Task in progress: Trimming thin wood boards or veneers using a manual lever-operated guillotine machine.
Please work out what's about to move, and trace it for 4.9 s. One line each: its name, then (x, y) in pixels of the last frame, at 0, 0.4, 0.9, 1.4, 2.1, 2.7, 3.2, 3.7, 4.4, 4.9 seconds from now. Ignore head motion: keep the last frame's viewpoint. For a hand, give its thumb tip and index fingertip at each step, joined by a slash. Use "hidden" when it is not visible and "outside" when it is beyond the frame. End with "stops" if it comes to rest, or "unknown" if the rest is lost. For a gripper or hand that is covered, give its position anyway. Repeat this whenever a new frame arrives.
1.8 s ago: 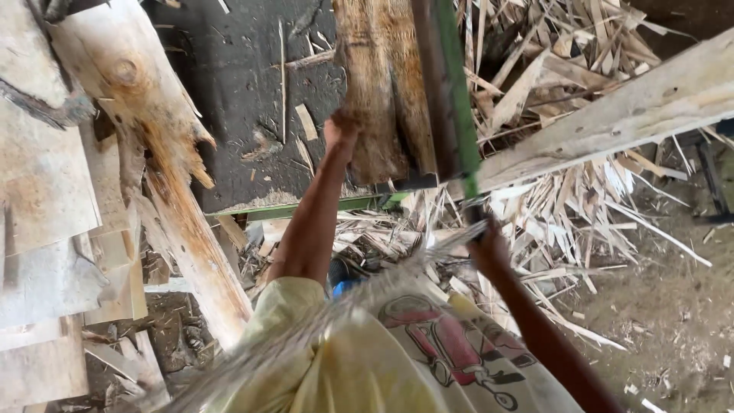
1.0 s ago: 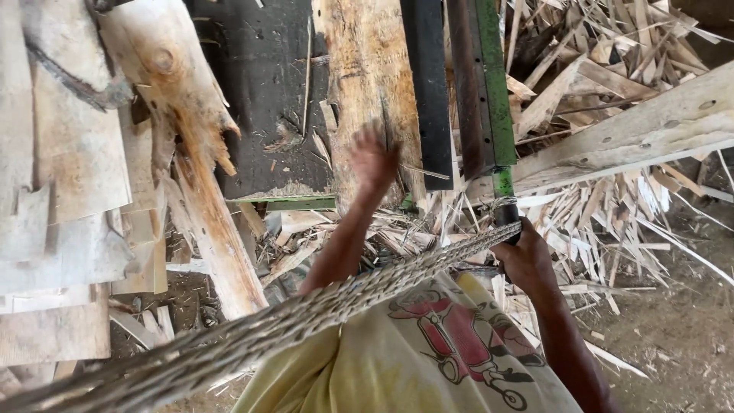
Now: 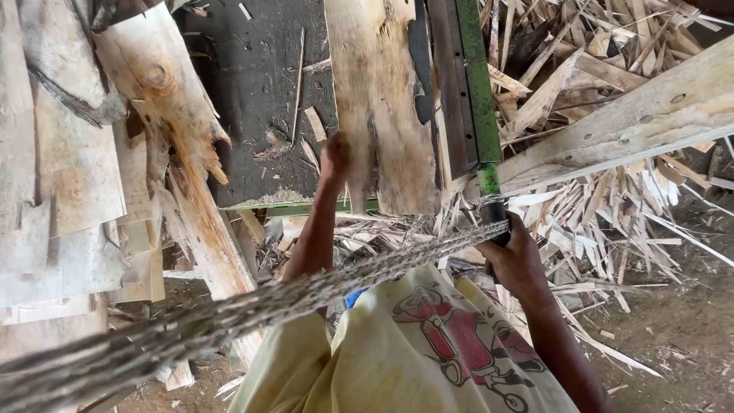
brown veneer sheet with a dark split: (381, 103) (399, 97) (401, 99) (399, 98) (405, 88) (403, 82) (391, 104) (358, 130) (244, 230) (279, 152)
green guillotine blade lever with black handle: (473, 103) (464, 97) (467, 101) (446, 112) (453, 92) (442, 98) (456, 102) (456, 119) (447, 143) (447, 143)
left hand: (345, 137)/(346, 134) (368, 126)/(355, 102) (369, 128)/(357, 102) (374, 129)/(363, 108) (385, 120)/(373, 100) (384, 113)/(379, 97) (366, 149)/(358, 136) (335, 185)/(326, 164) (150, 215)/(183, 186) (307, 200)/(306, 203)
right hand: (476, 241)/(489, 222) (480, 237)/(494, 211) (489, 231)/(497, 202) (455, 230)/(467, 217) (471, 231)/(483, 215) (459, 241)/(466, 228) (464, 233)/(474, 212) (468, 237)/(478, 219) (352, 173)/(360, 152) (348, 200)/(348, 191)

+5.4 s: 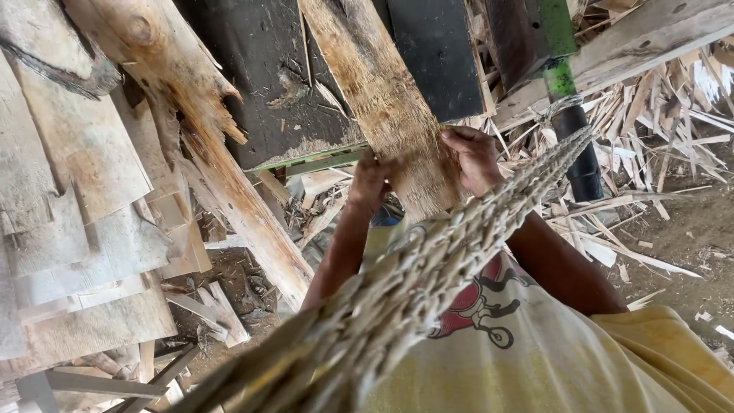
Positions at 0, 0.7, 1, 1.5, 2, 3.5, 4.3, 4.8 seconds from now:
brown veneer sheet with a dark split: (381, 98) (397, 86) (398, 89) (435, 29) outside (421, 46) (416, 95) (425, 77)
green guillotine blade lever with black handle: (545, 52) (545, 52) (545, 52) (574, 4) outside (552, 8) (591, 6) (591, 6)
left hand: (397, 154)/(386, 141) (399, 159)/(380, 140) (409, 161)/(395, 137) (438, 90)/(419, 67) (450, 41)/(419, 11) (426, 101)/(395, 74) (431, 146)/(423, 136) (435, 139)/(414, 126)
right hand: (444, 134)/(444, 125) (452, 174)/(447, 168) (466, 147)/(460, 142) (604, 128)/(578, 104) (543, 150)/(569, 110) (537, 150)/(549, 134) (488, 135)/(486, 136) (524, 133)/(515, 134)

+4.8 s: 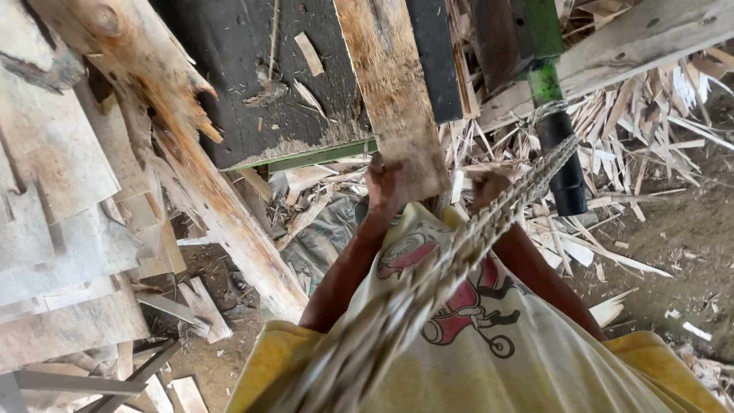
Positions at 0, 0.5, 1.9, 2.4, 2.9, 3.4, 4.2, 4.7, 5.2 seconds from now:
brown veneer sheet with a dark split: (392, 92) (324, 94) (261, 103) (309, 59) (340, 31) (340, 42) (336, 117) (180, 188) hidden
green guillotine blade lever with black handle: (531, 52) (531, 52) (463, 25) (466, 23) (492, 8) (466, 31) (421, 30) hidden hidden
left hand: (402, 156)/(382, 141) (304, 167)/(293, 146) (138, 226)/(138, 248) (209, 112)/(200, 118) (244, 61)/(229, 58) (267, 81)/(256, 90) (306, 195)/(315, 187) (261, 281)/(272, 267) outside
right hand: (491, 154)/(484, 153) (523, 151)/(503, 146) (506, 176)/(515, 154) (509, 178)/(519, 154) (528, 172)/(540, 140) (488, 183)/(494, 159) (514, 141)/(514, 131) (385, 228)/(381, 226) (278, 253)/(281, 244)

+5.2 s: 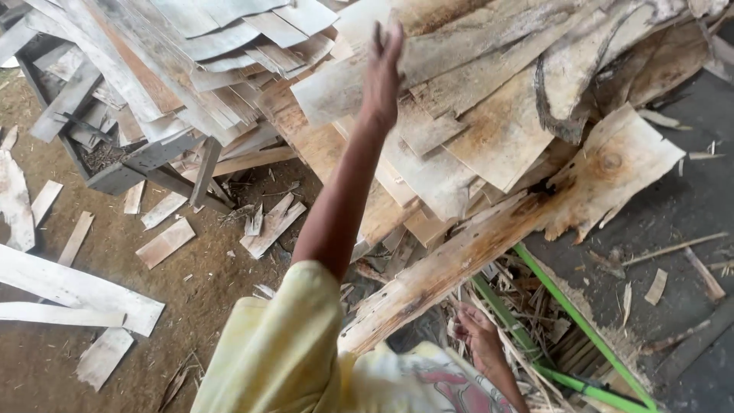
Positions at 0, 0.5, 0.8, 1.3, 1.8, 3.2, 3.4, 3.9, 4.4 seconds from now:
long ragged veneer sheet with a knot: (505, 229) (502, 230) (486, 238) (525, 255) (541, 253) (623, 353) (652, 352) (639, 340) (632, 316)
left hand: (406, 56)/(388, 44) (414, 287)/(403, 250) (412, 280)/(409, 258) (444, 287)/(436, 285) (534, 251)/(525, 248) (601, 313)/(601, 302) (646, 320)/(654, 310) (670, 330)/(662, 317) (671, 334)/(666, 318)
right hand: (461, 314)/(458, 307) (442, 323)/(439, 320) (434, 327)/(432, 323) (444, 323)/(449, 304) (492, 336)/(508, 315) outside outside outside outside

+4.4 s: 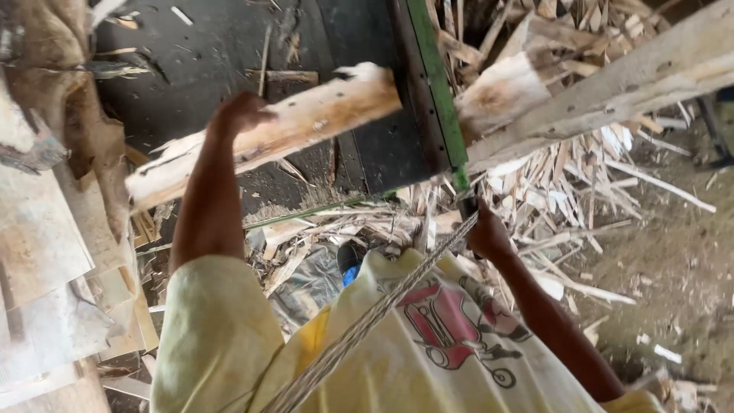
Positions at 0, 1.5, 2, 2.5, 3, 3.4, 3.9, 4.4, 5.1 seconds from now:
long ragged veneer sheet with a knot: (275, 132) (353, 114) (371, 119) (377, 106) (367, 111) (378, 126) (340, 136) (292, 163) (318, 152)
green guillotine blade lever with black handle: (436, 98) (442, 113) (442, 116) (436, 110) (436, 110) (454, 120) (454, 120) (454, 120) (467, 117)
left hand: (277, 125)/(266, 117) (367, 215)/(352, 191) (383, 216)/(379, 209) (391, 186)/(368, 162) (381, 197)/(383, 194) (383, 183)/(383, 180) (328, 159)/(336, 152) (285, 175)/(284, 177) (330, 158)/(329, 160)
right hand: (457, 222)/(469, 200) (472, 232)/(473, 213) (466, 230)/(469, 213) (459, 220)/(464, 200) (463, 232)/(463, 208) (472, 227)/(463, 207) (441, 225)/(437, 203) (501, 171)/(494, 158) (490, 215)/(487, 196)

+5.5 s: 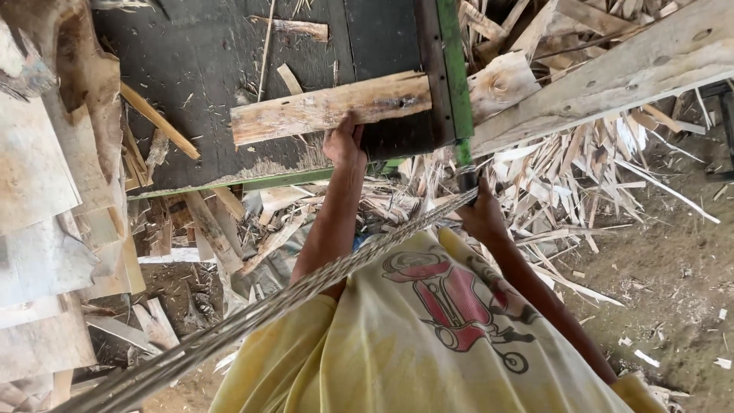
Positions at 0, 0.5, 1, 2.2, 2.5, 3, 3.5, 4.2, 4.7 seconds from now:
long ragged veneer sheet with a knot: (330, 108) (322, 84) (364, 77) (396, 67) (397, 70) (395, 73) (314, 100) hidden hidden
green guillotine blade lever with black handle: (450, 86) (471, 87) (460, 95) (456, 86) (466, 89) (442, 97) (444, 82) (424, 56) (384, 91)
left hand: (345, 119)/(343, 122) (328, 104)/(322, 100) (379, 106)/(358, 89) (381, 103)/(380, 74) (376, 95)/(379, 79) (373, 98)/(371, 69) (339, 158)/(337, 148) outside (410, 186)/(400, 162)
right hand: (457, 207)/(470, 181) (473, 204)/(480, 186) (466, 207)/(476, 188) (465, 206)/(478, 183) (477, 208)/(486, 179) (450, 209)/(461, 189) (446, 204)/(461, 181) (446, 210)/(461, 195) (408, 187)/(405, 173)

